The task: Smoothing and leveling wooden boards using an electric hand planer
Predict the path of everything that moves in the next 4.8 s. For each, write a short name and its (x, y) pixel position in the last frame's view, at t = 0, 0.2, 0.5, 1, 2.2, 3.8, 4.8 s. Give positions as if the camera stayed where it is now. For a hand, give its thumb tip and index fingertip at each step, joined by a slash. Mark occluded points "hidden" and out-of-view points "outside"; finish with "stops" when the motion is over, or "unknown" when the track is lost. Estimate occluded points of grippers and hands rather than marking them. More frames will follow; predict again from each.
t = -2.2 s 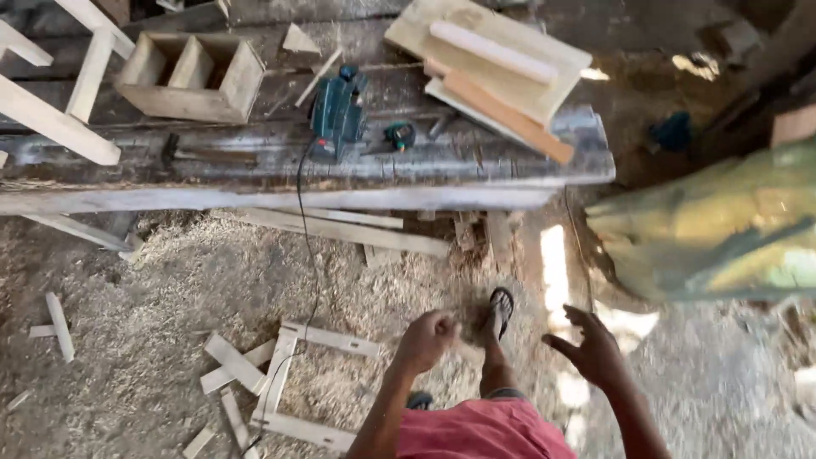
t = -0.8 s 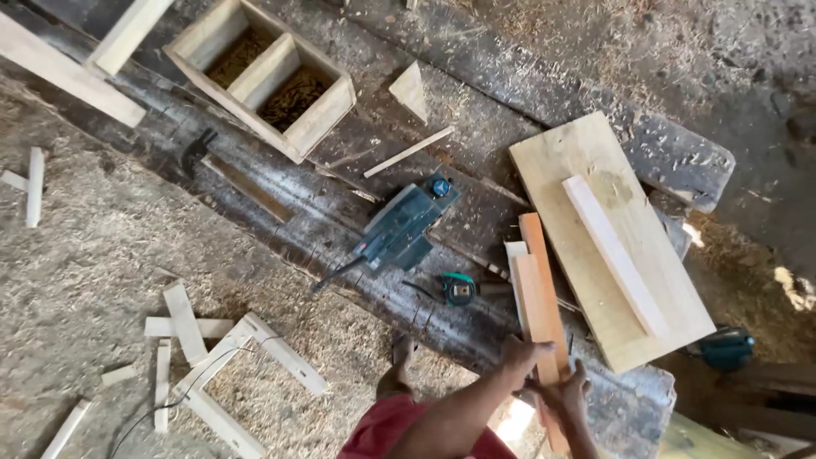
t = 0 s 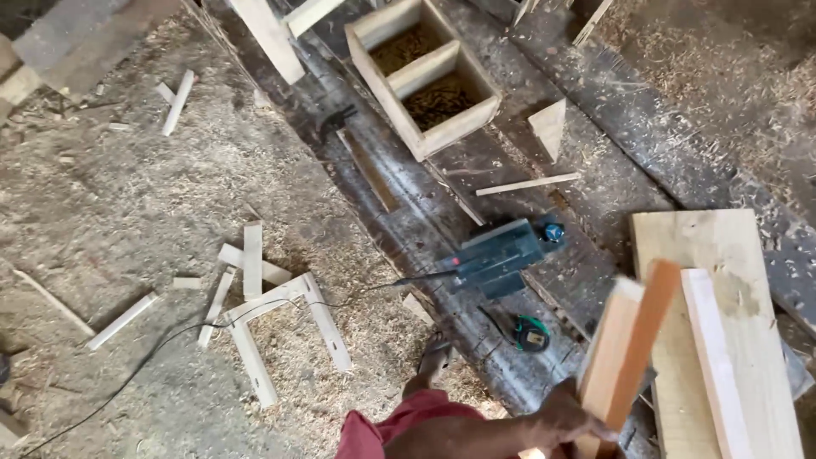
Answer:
teal electric hand planer: (505, 255) (505, 255) (505, 255) (505, 255) (507, 271) outside (680, 369)
pale pink wooden strip: (717, 363) (717, 363) (717, 363) (717, 363) (717, 363) (655, 341) (676, 285)
bundle of wooden strips: (618, 370) (643, 346) (586, 220) (496, 194) (556, 249) stops
light orange wooden strip: (606, 370) (624, 354) (553, 241) (470, 201) (490, 233) stops
wide pale wooden board: (714, 338) (714, 338) (714, 338) (714, 338) (654, 336) stops
left hand: (618, 439)/(601, 399) (627, 420)/(618, 366) (540, 282)/(534, 239) (462, 224)/(449, 205) (535, 285)/(516, 267) (671, 307)/(677, 263) (663, 261)/(675, 246)

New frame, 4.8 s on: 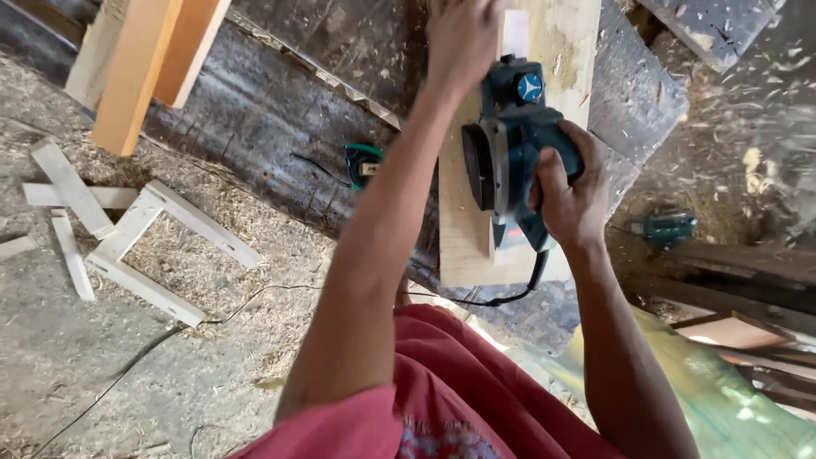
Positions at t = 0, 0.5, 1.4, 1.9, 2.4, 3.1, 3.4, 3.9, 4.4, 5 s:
teal electric hand planer: (519, 156) (524, 144) outside (610, 333) (583, 351) (555, 281) (558, 228) (561, 127) (567, 111) outside
pale pink wooden strip: (514, 36) (515, 33) (514, 136) (522, 143) (554, 176) (554, 131) (545, 115) (535, 240) outside (544, 137)
left hand: (493, 2)/outside (506, 249)/(488, 238) (494, 246)/(497, 230) (528, 178)/(507, 147) (555, 141)/(523, 110) (566, 66)/(555, 20) (563, 64)/(550, 20) (493, 16)/outside (530, 243)/(518, 229) (534, 250)/(521, 225)
right hand: (549, 151)/(557, 126) (549, 145)/(560, 117) outside (636, 328)/(654, 301) (596, 386)/(614, 352) (564, 320)/(583, 288) (575, 253)/(593, 223) (586, 121)/(601, 93) (591, 113)/(618, 75) outside

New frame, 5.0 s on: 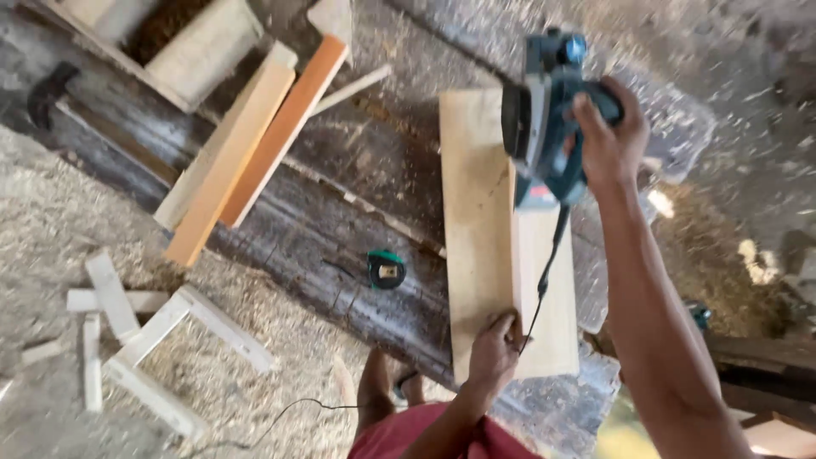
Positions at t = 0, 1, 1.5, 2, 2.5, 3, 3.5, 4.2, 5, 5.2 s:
teal electric hand planer: (548, 121) (617, 455) (564, 404) (556, 325) (551, 250) (547, 246) (545, 172) (646, 400) (593, 454) (579, 450)
pale pink wooden strip: (525, 242) (556, 275) (536, 250) (533, 233) (536, 165) (532, 165) (533, 283) (539, 233) (555, 279) (545, 273)
left hand: (534, 342)/(519, 319) (557, 284)/(517, 252) (539, 201)/(538, 159) (547, 186)/(536, 159) (512, 148)/(514, 132) (533, 345)/(521, 315) (529, 339)/(523, 318) (553, 275)/(515, 239) (560, 247)/(538, 249) (568, 205)/(567, 160)
right hand: (578, 96)/(593, 83) outside/(647, 448) (565, 447)/(581, 412) (567, 353)/(581, 322) (568, 250)/(575, 225) (564, 248)/(577, 220) (562, 154)/(575, 136) (670, 394)/(686, 369) outside outside

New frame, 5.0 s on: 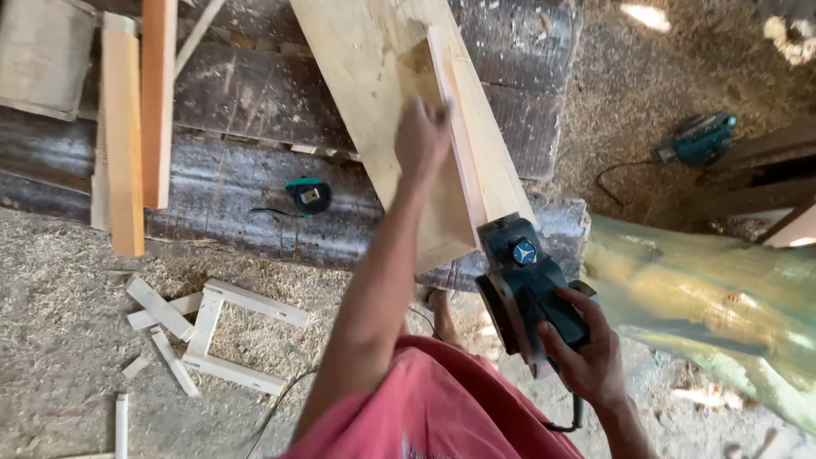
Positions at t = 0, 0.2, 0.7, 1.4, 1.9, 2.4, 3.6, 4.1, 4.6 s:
teal electric hand planer: (527, 293) (516, 294) (484, 230) (435, 115) (433, 107) outside (570, 324) (488, 304) (469, 274)
pale pink wooden strip: (459, 138) (463, 137) (457, 118) (425, 31) (436, 26) (467, 135) (421, 139) (327, 161) (216, 146)
left hand: (451, 100)/(435, 114) (462, 51)/outside (457, 56)/(438, 14) (397, 33)/(386, 8) (481, 222)/(469, 215) (485, 221)/(472, 209) (413, 219)/(423, 218) (300, 245)/(321, 249) (214, 231)/(194, 227)
right hand: (545, 327)/(562, 291) (529, 334)/(548, 297) (496, 262)/(514, 227) (450, 112)/(460, 81) (446, 105)/(458, 68) outside (579, 312)/(589, 279) (494, 286)/(505, 257) (484, 280)/(497, 256)

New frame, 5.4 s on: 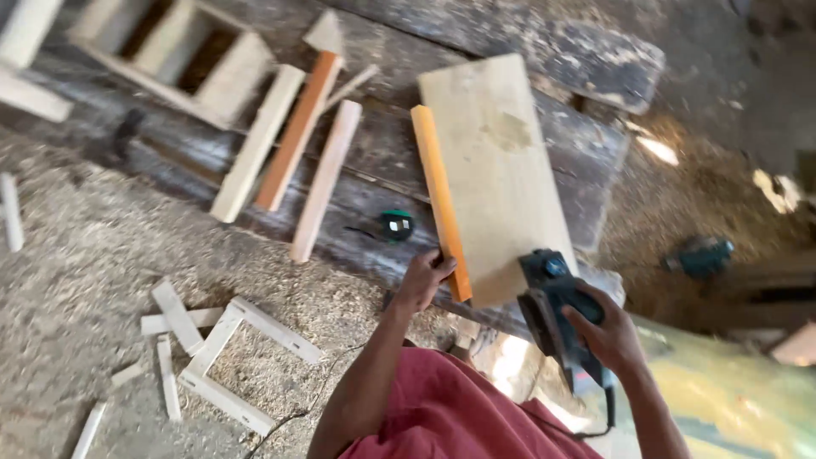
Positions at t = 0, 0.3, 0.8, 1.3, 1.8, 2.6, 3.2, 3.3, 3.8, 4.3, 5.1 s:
teal electric hand planer: (564, 319) (602, 329) (547, 325) (521, 274) (493, 180) (474, 119) (528, 296) (531, 322) (506, 255) (485, 183) (478, 149)
light orange wooden strip: (441, 204) (500, 212) (494, 205) (493, 191) (507, 280) (502, 237) (496, 196) (496, 201) (493, 189) (505, 278) (503, 256)
left hand: (457, 261)/(456, 263) (529, 269)/(515, 269) (493, 146)/(481, 122) (494, 146)/(483, 119) (475, 113)/(481, 131) (513, 288)/(502, 269) (491, 136)/(478, 113) (495, 142)/(486, 113) (490, 139)/(482, 114) (485, 100)/(476, 131) (511, 277)/(494, 257)
right hand: (567, 310)/(575, 286) (602, 325)/(620, 304) (559, 358)/(573, 330) (529, 298)/(542, 274) (504, 177)/(511, 157) (478, 99)/(488, 84) (546, 324)/(556, 295) (546, 353)/(558, 325) (519, 281)/(529, 254) (500, 187)/(511, 166) (487, 142)/(497, 122)

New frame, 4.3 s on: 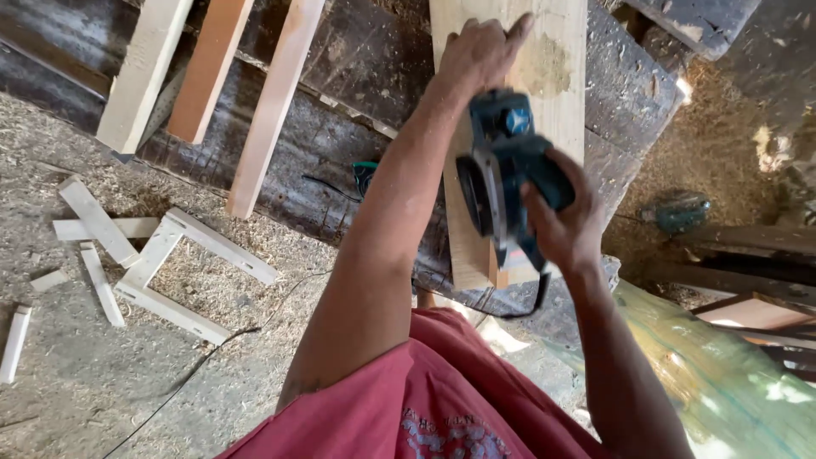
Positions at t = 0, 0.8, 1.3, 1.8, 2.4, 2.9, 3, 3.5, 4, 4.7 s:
teal electric hand planer: (510, 176) (511, 124) (583, 67) (554, 326) (531, 270) (509, 194) (507, 176) (507, 176) (505, 132) (554, 56)
light orange wooden strip: (498, 270) (501, 243) (498, 159) (498, 156) (494, 140) (489, 95) (495, 82) (485, 62) (510, 246) (501, 185)
left hand: (531, 23)/(500, 67) (506, 272)/(489, 242) (497, 273)/(483, 239) (493, 106)/(479, 64) (495, 97)/(488, 41) (508, 46)/(483, 45) (508, 39)/(484, 52) (503, 268)/(490, 271) (510, 258)/(496, 260) (471, 231)/(465, 245)
right hand: (532, 191)/(551, 154) (530, 118)/(552, 84) (627, 57)/(661, 17) (568, 365)/(584, 327) (538, 304)/(556, 266) (524, 211)/(540, 172) (523, 188)/(543, 149) (524, 173)/(541, 136) (522, 125)/(538, 88) (571, 22)/outside

